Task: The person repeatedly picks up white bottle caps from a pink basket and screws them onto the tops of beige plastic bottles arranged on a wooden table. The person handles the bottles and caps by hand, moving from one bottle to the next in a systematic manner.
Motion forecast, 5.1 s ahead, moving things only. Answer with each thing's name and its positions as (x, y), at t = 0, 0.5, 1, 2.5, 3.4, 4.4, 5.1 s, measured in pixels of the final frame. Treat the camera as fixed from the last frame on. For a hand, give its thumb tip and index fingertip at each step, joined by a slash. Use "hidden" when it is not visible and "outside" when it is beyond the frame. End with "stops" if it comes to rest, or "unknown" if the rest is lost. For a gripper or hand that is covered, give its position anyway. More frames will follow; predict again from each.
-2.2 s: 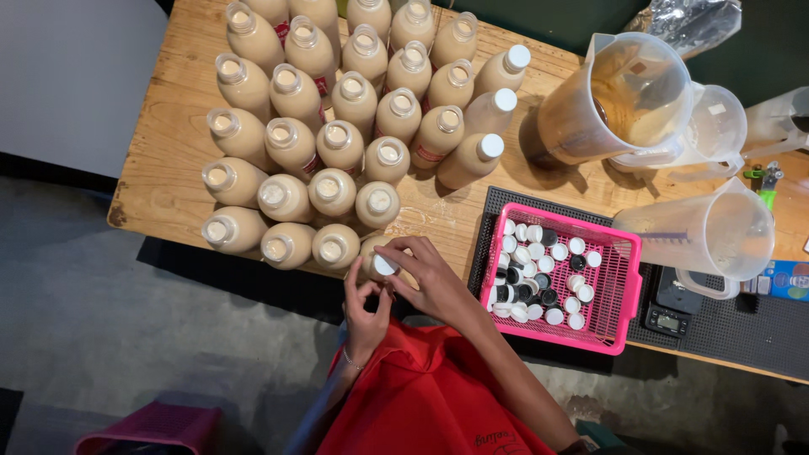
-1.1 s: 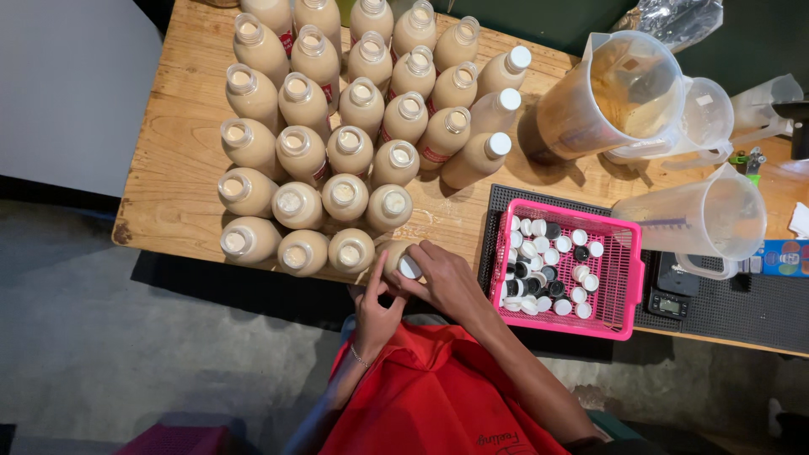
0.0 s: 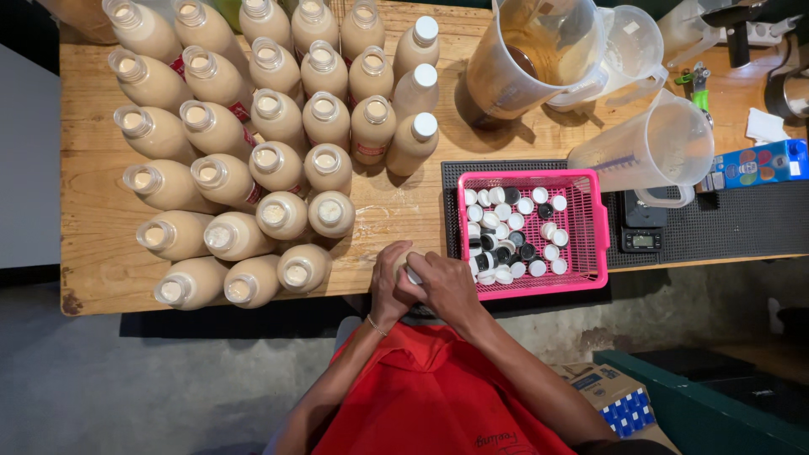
beige plastic bottle: (407, 270) hidden hidden (409, 183) stops
white bottle cap: (413, 273) hidden hidden (419, 175) stops
white bottle cap: hidden hidden hidden hidden (370, 252) (314, 218) (320, 213)
left hand: (418, 272)/(406, 248) (418, 268)/(412, 245) (424, 264)/(414, 243) (439, 227)/(390, 194) (365, 262)/(356, 249) (345, 239)/(298, 210) (349, 236)/(298, 210)
right hand: (398, 280)/(416, 273) (407, 260)/(398, 235) (413, 259)/(402, 239) (488, 230)/(492, 225) (370, 274)/(369, 237) (327, 228)/(297, 216) (312, 232)/(313, 204)

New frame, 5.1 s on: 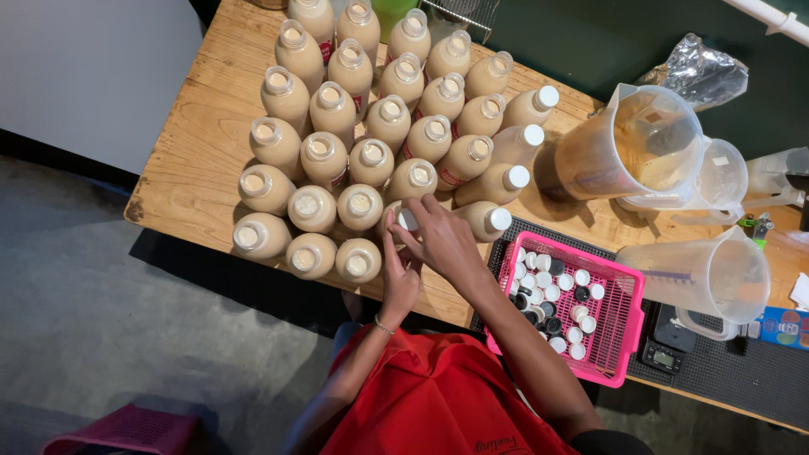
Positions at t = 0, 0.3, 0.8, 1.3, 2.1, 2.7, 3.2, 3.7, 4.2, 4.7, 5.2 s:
beige plastic bottle: (399, 221) (406, 226) (455, 275) (464, 288) (466, 292) (468, 296) (468, 278) (473, 262) (476, 260) (470, 265) (461, 264)
white bottle cap: (407, 219) (417, 226) (467, 282) (477, 293) (476, 296) (476, 298) (478, 285) (486, 267) (489, 264) stops
left hand: (420, 248)/(386, 208) (420, 265)/(389, 222) (456, 303)/(446, 255) (469, 317)/(488, 272) (479, 293)/(484, 273) (479, 293)/(484, 273) (467, 310)/(445, 236) (475, 295)/(457, 217) (472, 281)/(465, 215) (481, 289)/(447, 236) (483, 317)/(483, 304)
right hand: (394, 233)/(403, 209) (401, 234)/(414, 215) (455, 285)/(467, 269) (473, 301)/(483, 279) (483, 282)/(488, 276) (480, 285)/(487, 279) (482, 272)/(489, 265) (478, 261)/(499, 245) (481, 260)/(503, 242) (540, 275)/(539, 268) (520, 287)/(524, 279)

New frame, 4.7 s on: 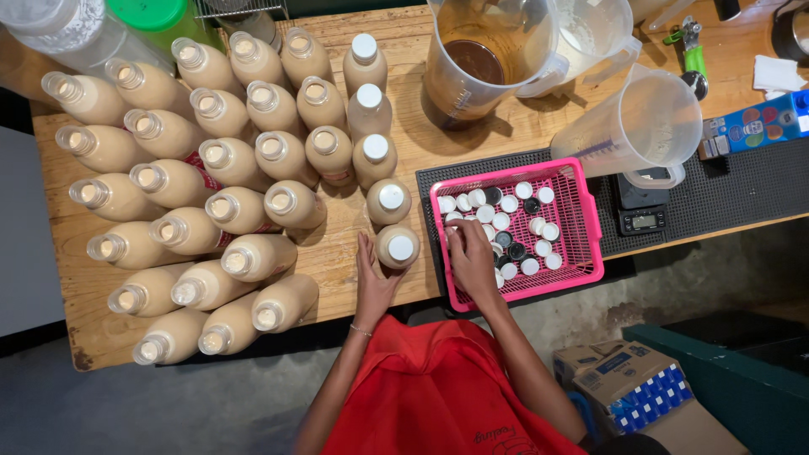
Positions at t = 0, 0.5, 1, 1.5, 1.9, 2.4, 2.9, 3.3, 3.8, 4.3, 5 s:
beige plastic bottle: (295, 205) (295, 205) (295, 205) (295, 205) (295, 205) (295, 205) (293, 200) (296, 201) (295, 202) (297, 202) (355, 277)
white bottle cap: hidden hidden (452, 237) (456, 252) (424, 285) (362, 285) (284, 202) (282, 200) (282, 198) (288, 199) (352, 283)
left hand: (413, 267)/(359, 233) (432, 288)/(430, 275) (431, 282)/(428, 269) (427, 288)/(426, 274) (371, 283)/(370, 270) (319, 252)/(277, 233) (301, 229)/(248, 212) (286, 224)/(241, 207) (283, 228)/(233, 200) (293, 230)/(243, 208) (354, 308)/(319, 274)
right hand: (448, 231)/(446, 223) (455, 241)/(457, 230) (455, 250)/(458, 239) (455, 265)/(464, 252) (414, 306)/(411, 280) (339, 315)/(340, 281) (268, 229)/(250, 199) (282, 214)/(244, 204) (278, 211)/(252, 195) (260, 218)/(271, 196) (325, 298)/(335, 279)

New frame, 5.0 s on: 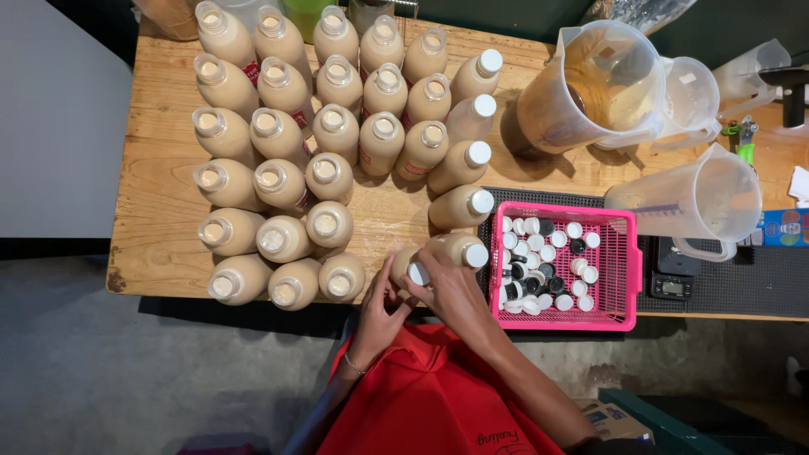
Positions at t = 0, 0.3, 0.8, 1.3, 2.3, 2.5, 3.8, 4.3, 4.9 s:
beige plastic bottle: (408, 269) (416, 284) (417, 285) hidden hidden hidden (459, 295) stops
white bottle cap: (418, 273) (426, 292) (426, 290) hidden hidden hidden (478, 303) stops
left hand: (416, 298)/(392, 256) (426, 310)/(412, 261) (438, 309)/(426, 264) (437, 312)/(427, 267) (447, 308)/(433, 278) (447, 306)/(433, 278) (501, 305)/(458, 279) (469, 327)/(440, 273) (438, 228)/(418, 201)
right hand: (404, 280)/(415, 264) (414, 304)/(425, 283) (424, 303)/(437, 290) (410, 306)/(400, 294) (423, 288)/(414, 298) (430, 285)/(420, 299) (507, 252)/(511, 251) (530, 249)/(532, 248) (523, 240)/(531, 240)

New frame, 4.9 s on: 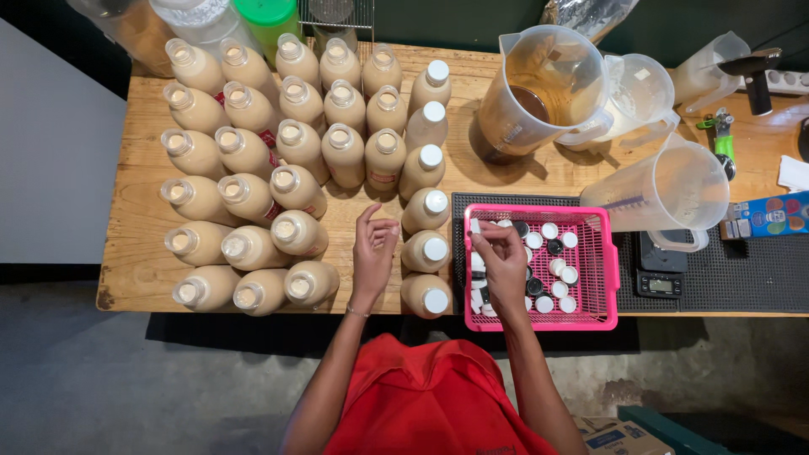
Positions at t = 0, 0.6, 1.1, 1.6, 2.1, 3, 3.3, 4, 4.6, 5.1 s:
beige plastic bottle: (384, 158) (384, 150) (379, 148) (380, 153) (378, 164) (376, 212) (376, 227) stops
white bottle cap: (475, 226) (399, 146) (385, 136) (386, 140) (382, 156) (376, 204) (374, 221) stops
left hand: (394, 229)/(375, 205) (387, 167)/(370, 137) (386, 167)/(372, 131) (383, 168)/(372, 130) (384, 205)/(362, 171) (393, 230)/(363, 193) (391, 237)/(372, 202) (384, 238)/(375, 207) stops
right hand: (475, 235)/(483, 235) (392, 161)/(398, 128) (384, 150)/(377, 123) (385, 150)/(388, 132) (373, 170)/(380, 148) (365, 219)/(374, 199) (369, 236)/(368, 211) (376, 233)/(383, 220) (371, 236)/(380, 220) (369, 230)/(383, 219)

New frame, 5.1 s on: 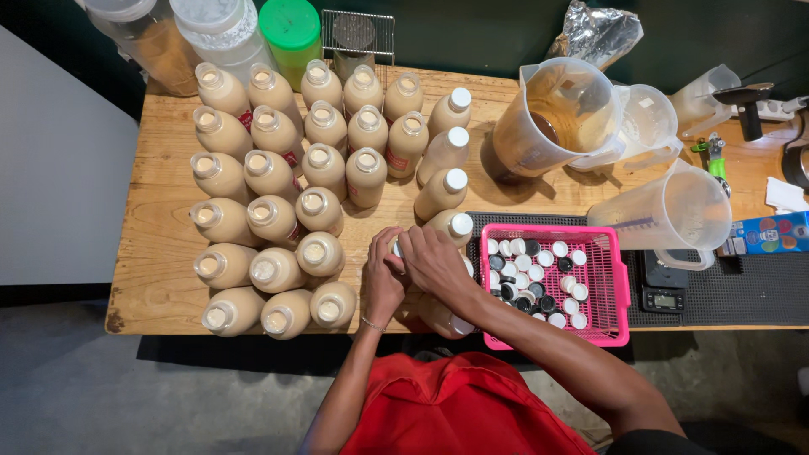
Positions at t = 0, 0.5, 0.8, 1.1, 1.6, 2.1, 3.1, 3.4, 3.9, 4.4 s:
beige plastic bottle: (397, 253) (404, 276) (402, 307) (403, 321) (419, 315) (406, 311) stops
white bottle cap: (398, 249) (409, 273) (408, 304) (411, 319) stops
white bottle cap: hidden hidden hidden hidden hidden hidden (539, 265) (481, 247) (428, 208) (412, 118)
left hand: (409, 265)/(399, 232) (426, 287)/(405, 254) (429, 314)/(407, 281) (433, 330)/(409, 294) (475, 317)/(465, 279) (550, 291)/(559, 274) (504, 272)/(513, 250) (475, 260)/(475, 233) (421, 217)/(414, 198) (413, 177)/(405, 160)
right hand: (397, 254)/(409, 243) (401, 285)/(415, 261) (402, 316)/(410, 292) (403, 330)/(410, 299) (492, 274)/(486, 263) (517, 293)/(517, 282) (548, 269)/(542, 250) (480, 254)/(476, 227) (419, 226)/(420, 193) (413, 134)/(412, 105)

